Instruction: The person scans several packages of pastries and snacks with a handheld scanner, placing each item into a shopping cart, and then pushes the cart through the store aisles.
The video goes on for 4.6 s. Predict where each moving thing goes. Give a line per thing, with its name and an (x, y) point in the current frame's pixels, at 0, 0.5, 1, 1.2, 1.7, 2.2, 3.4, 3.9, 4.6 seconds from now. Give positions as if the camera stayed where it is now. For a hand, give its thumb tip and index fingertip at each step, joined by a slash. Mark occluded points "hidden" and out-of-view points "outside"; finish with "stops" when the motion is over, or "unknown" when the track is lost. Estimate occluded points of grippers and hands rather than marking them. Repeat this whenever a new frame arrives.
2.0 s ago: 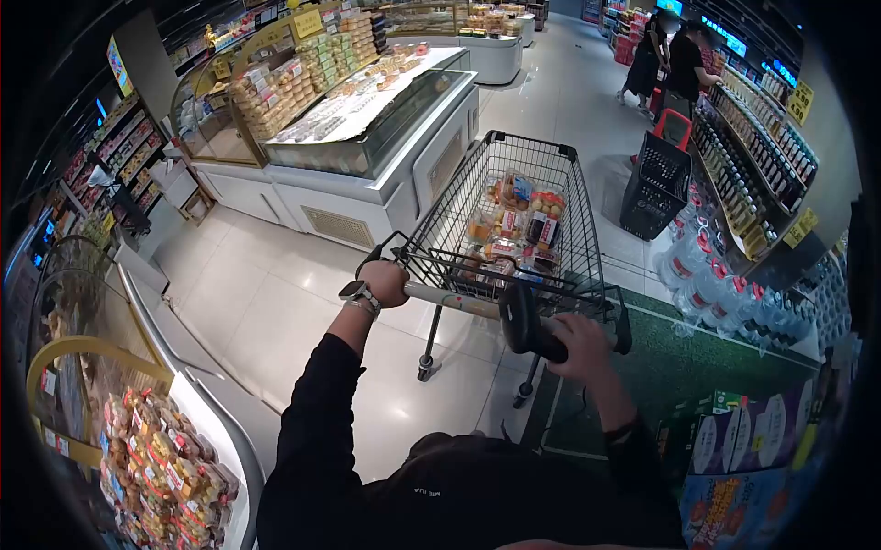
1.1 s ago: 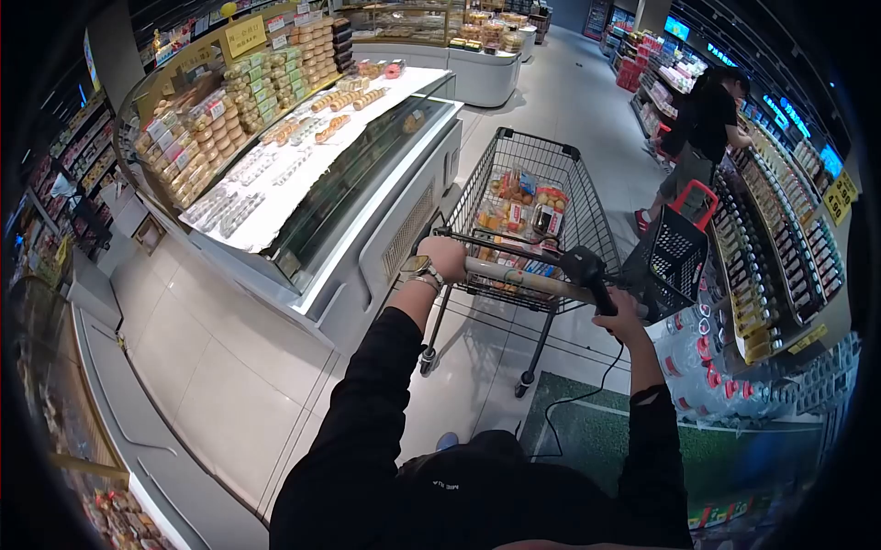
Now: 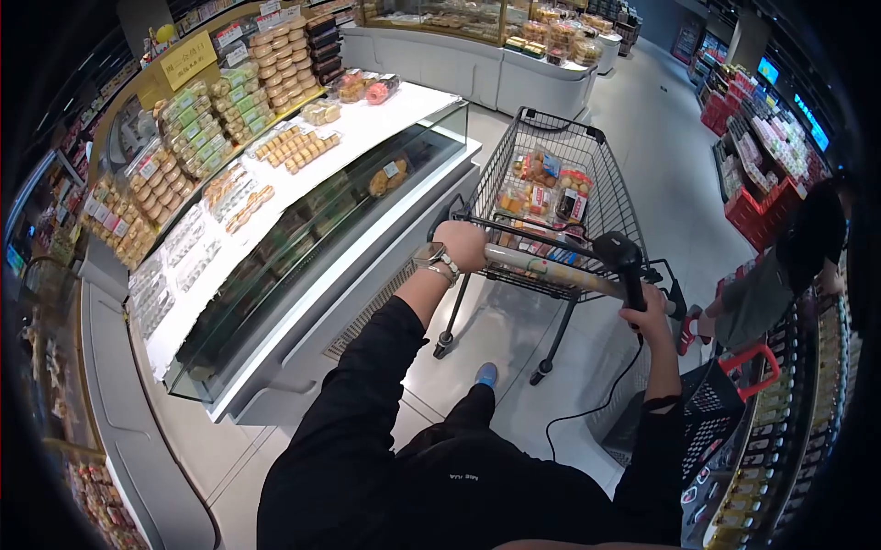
wire shopping cart: (548, 213) (564, 141) (569, 107) (563, 99) (531, 78) (501, 58) (456, 38) (434, 43) (434, 43)
black handheld barcode scanner: (622, 260) (655, 159) (647, 108) (637, 92) (597, 62) (562, 38) (510, 4) (442, 10) (415, 41)
clear box of pink and chocolate donuts: (381, 89) (381, 89) (381, 89) (381, 89) (381, 89) (381, 89) (381, 89) (381, 89) (414, 75)
left hand: (475, 256)/(475, 252) (555, 163)/(552, 163) (591, 124)/(586, 124) (595, 108)/(588, 108) (566, 77)/(559, 78) (536, 54)/(532, 55) (513, 27)/(506, 24) (407, 60)/(396, 68) (426, 51)/(414, 60)
right hand: (621, 316)/(630, 290) (649, 187)/(660, 174) (652, 126)/(651, 121) (644, 110)/(642, 104) (606, 78)/(603, 73) (572, 51)/(568, 46) (522, 14)/(517, 16) (457, 18)/(448, 19) (431, 50)/(425, 50)

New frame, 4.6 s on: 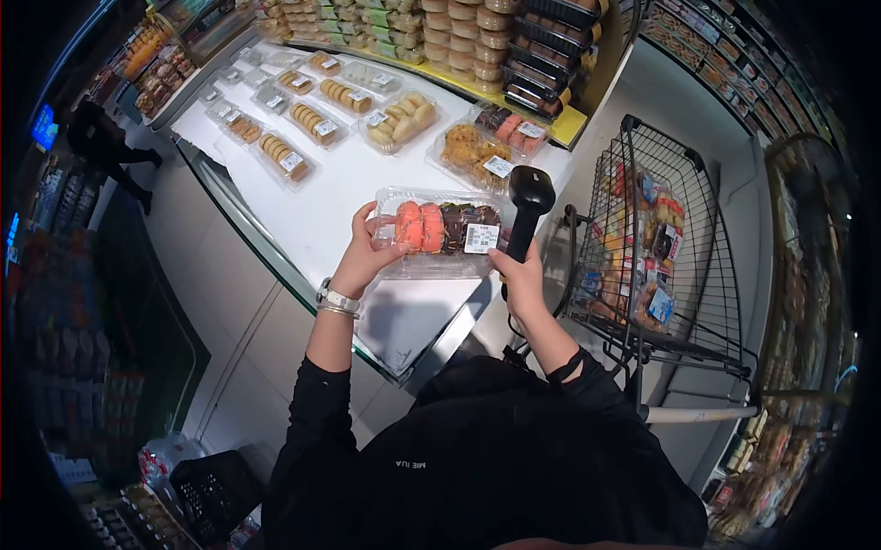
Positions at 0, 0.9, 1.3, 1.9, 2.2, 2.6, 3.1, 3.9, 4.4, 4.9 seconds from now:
wire shopping cart: (647, 254) (647, 254) (647, 254) (684, 270) (685, 273) (680, 255) (679, 251) (667, 260) (667, 277) (662, 265)
black handheld barcode scanner: (529, 203) (581, 274) (663, 236) (693, 291) (705, 303) (700, 300) (698, 296) (688, 297) (684, 321) (677, 283)
clear box of pink and chocolate donuts: (439, 231) (460, 329) (486, 298) (623, 256) (671, 226) (661, 242) (632, 254) (650, 268) stops
left hand: (406, 242)/(385, 220) (444, 390)/(387, 329) (464, 321)/(450, 287) (627, 260)/(617, 241) (678, 217)/(667, 205) (677, 225)/(669, 222) (646, 229)/(631, 225) (649, 265)/(658, 247) (572, 288)/(577, 278) (456, 163)/(436, 150)
right hand: (491, 252)/(504, 237) (537, 340)/(553, 291) (637, 266)/(658, 259) (675, 311)/(680, 313) (687, 317)/(687, 318) (691, 308)/(691, 313) (694, 303)/(696, 307) (678, 328)/(685, 322) (669, 356)/(683, 342) (651, 320)/(662, 304)

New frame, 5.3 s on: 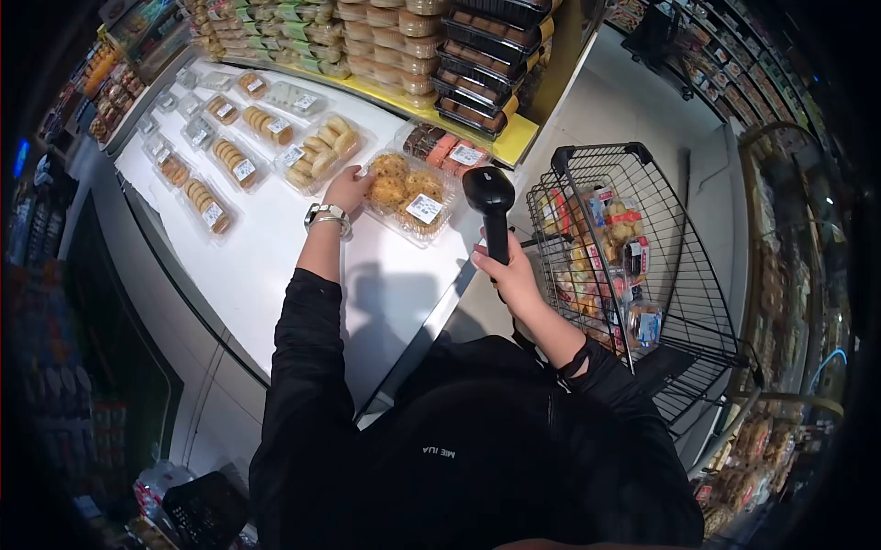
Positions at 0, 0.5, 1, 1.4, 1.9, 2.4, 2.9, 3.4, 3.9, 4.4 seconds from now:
wire shopping cart: (626, 282) (626, 282) (626, 282) (626, 282) (626, 282) (626, 282) (626, 282) (627, 289) (630, 272) (648, 223)
black handheld barcode scanner: (490, 203) (469, 205) (605, 227) (543, 221) (470, 221) (704, 335) (755, 476) (756, 425) (733, 395) (730, 317)
clear box of golden pastries: (405, 194) (398, 232) (452, 276) (432, 260) (398, 192) (400, 184) stops
left hand: (372, 172)/(355, 166) (365, 244)/(347, 235) (426, 347)/(353, 293) (391, 292)/(357, 255) (365, 178)/(363, 180) (360, 162)/(345, 163) (600, 327)/(599, 293) (640, 388)/(639, 356) (639, 356)/(653, 332) (675, 257)/(669, 233)
right hand: (475, 257)/(485, 238) (447, 256)/(460, 242) (538, 289)/(567, 242) (513, 291)/(525, 250) (473, 276)/(480, 232) (670, 369)/(688, 349) (727, 492)/(732, 479) (735, 445)/(743, 440) (716, 420)/(726, 415) (717, 346)/(723, 334)

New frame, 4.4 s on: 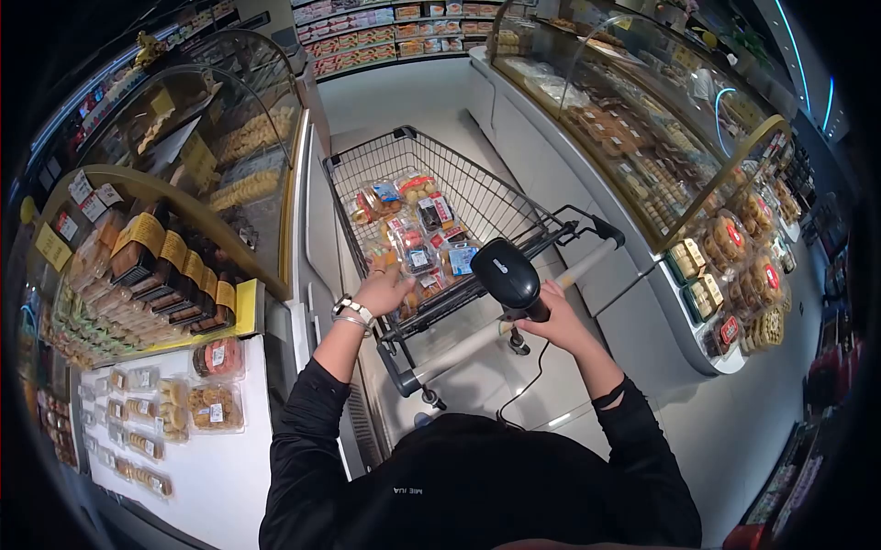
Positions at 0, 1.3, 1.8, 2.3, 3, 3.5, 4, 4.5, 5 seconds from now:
wire shopping cart: (434, 234) (403, 113) (388, 88) (383, 72) (383, 60) (377, 51) (375, 45) (373, 39) (362, 36)
black handheld barcode scanner: (509, 278) (452, 79) (429, 56) (419, 43) (418, 28) (411, 19) (407, 10) (406, 6) (392, 4)
left hand: (411, 284)/(398, 264) (372, 115)/(366, 117) (358, 84)/(354, 85) (357, 61)/(353, 63) (374, 42)/(371, 43) (369, 35)/(365, 36) (370, 25)/(368, 27) (380, 17)/(376, 19) (371, 14)/(368, 16)
right hand: (518, 324)/(521, 300) (463, 94)/(464, 84) (435, 70)/(436, 66) (425, 52)/(426, 49) (427, 33)/(425, 28) (416, 27)/(417, 24) (410, 16)/(411, 14) (412, 10)/(411, 9) (397, 8)/(397, 5)

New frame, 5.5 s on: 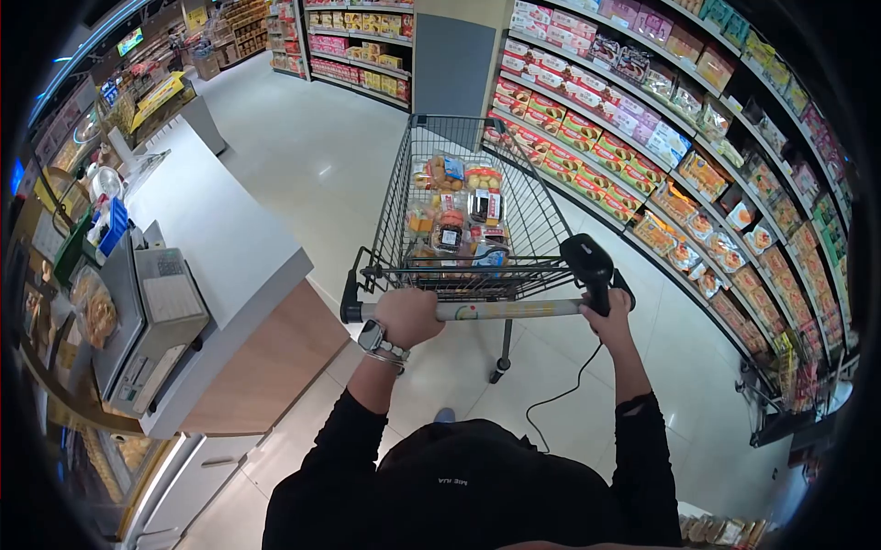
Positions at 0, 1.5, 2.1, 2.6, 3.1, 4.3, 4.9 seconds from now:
wire shopping cart: (461, 220) (430, 52) (392, 28) (378, 17) (340, 20) (291, 18) (266, 29)
black handheld barcode scanner: (589, 267) (487, 52) (437, 26) (408, 16) (369, 18) (308, 14) (285, 20)
left hand: (437, 319)/(423, 314) (448, 83)/(441, 85) (404, 49)/(399, 52) (388, 35)/(383, 38) (350, 34)/(345, 37) (309, 24)/(306, 27) (290, 27)/(288, 29)
right hand: (580, 312)/(590, 296) (499, 66)/(497, 64) (448, 36)/(446, 33) (419, 23)/(417, 20) (379, 23)/(378, 19) (318, 15)/(316, 15) (295, 20)/(291, 20)

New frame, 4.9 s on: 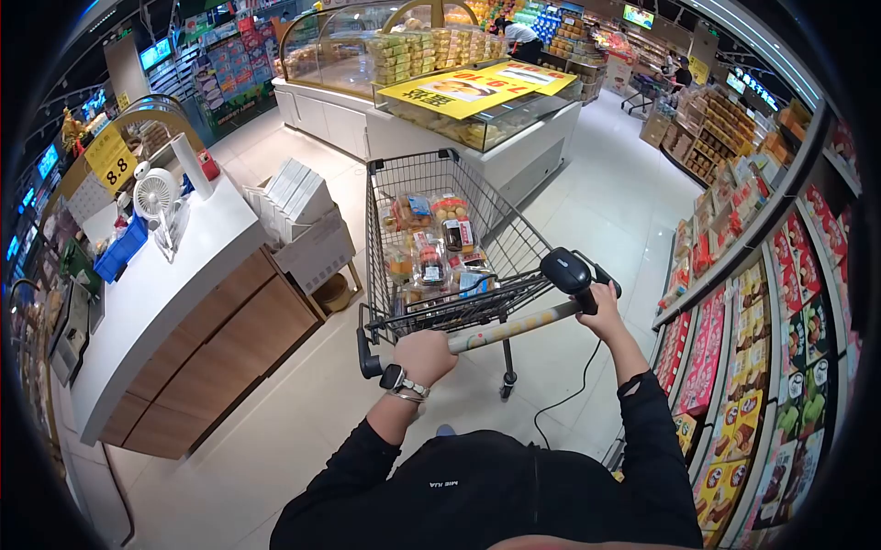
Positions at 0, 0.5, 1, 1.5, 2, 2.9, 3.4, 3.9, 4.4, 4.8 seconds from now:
wire shopping cart: (440, 250) (440, 181) (460, 141) (423, 116) (383, 101) (372, 80) (357, 75) (335, 76) (325, 71) (323, 68)
black handheld barcode scanner: (570, 275) (558, 200) (533, 153) (487, 118) (451, 95) (406, 78) (388, 74) (370, 71) (350, 67) (349, 55)
left hand: (450, 355)/(440, 351) (466, 269)/(457, 270) (476, 207)/(465, 209) (441, 160)/(431, 163) (405, 131)/(399, 134) (375, 103)/(367, 105) (357, 99)/(350, 101) (339, 94)/(333, 96) (321, 88)/(317, 91) (313, 89)/(308, 90)
right hand: (578, 317)/(580, 300) (568, 233)/(564, 216) (550, 176)/(546, 165) (504, 136)/(500, 126) (463, 110)/(458, 103) (422, 85)/(417, 79) (403, 79)/(397, 74) (382, 76)/(378, 72) (362, 72)/(359, 69) (356, 60)/(353, 60)

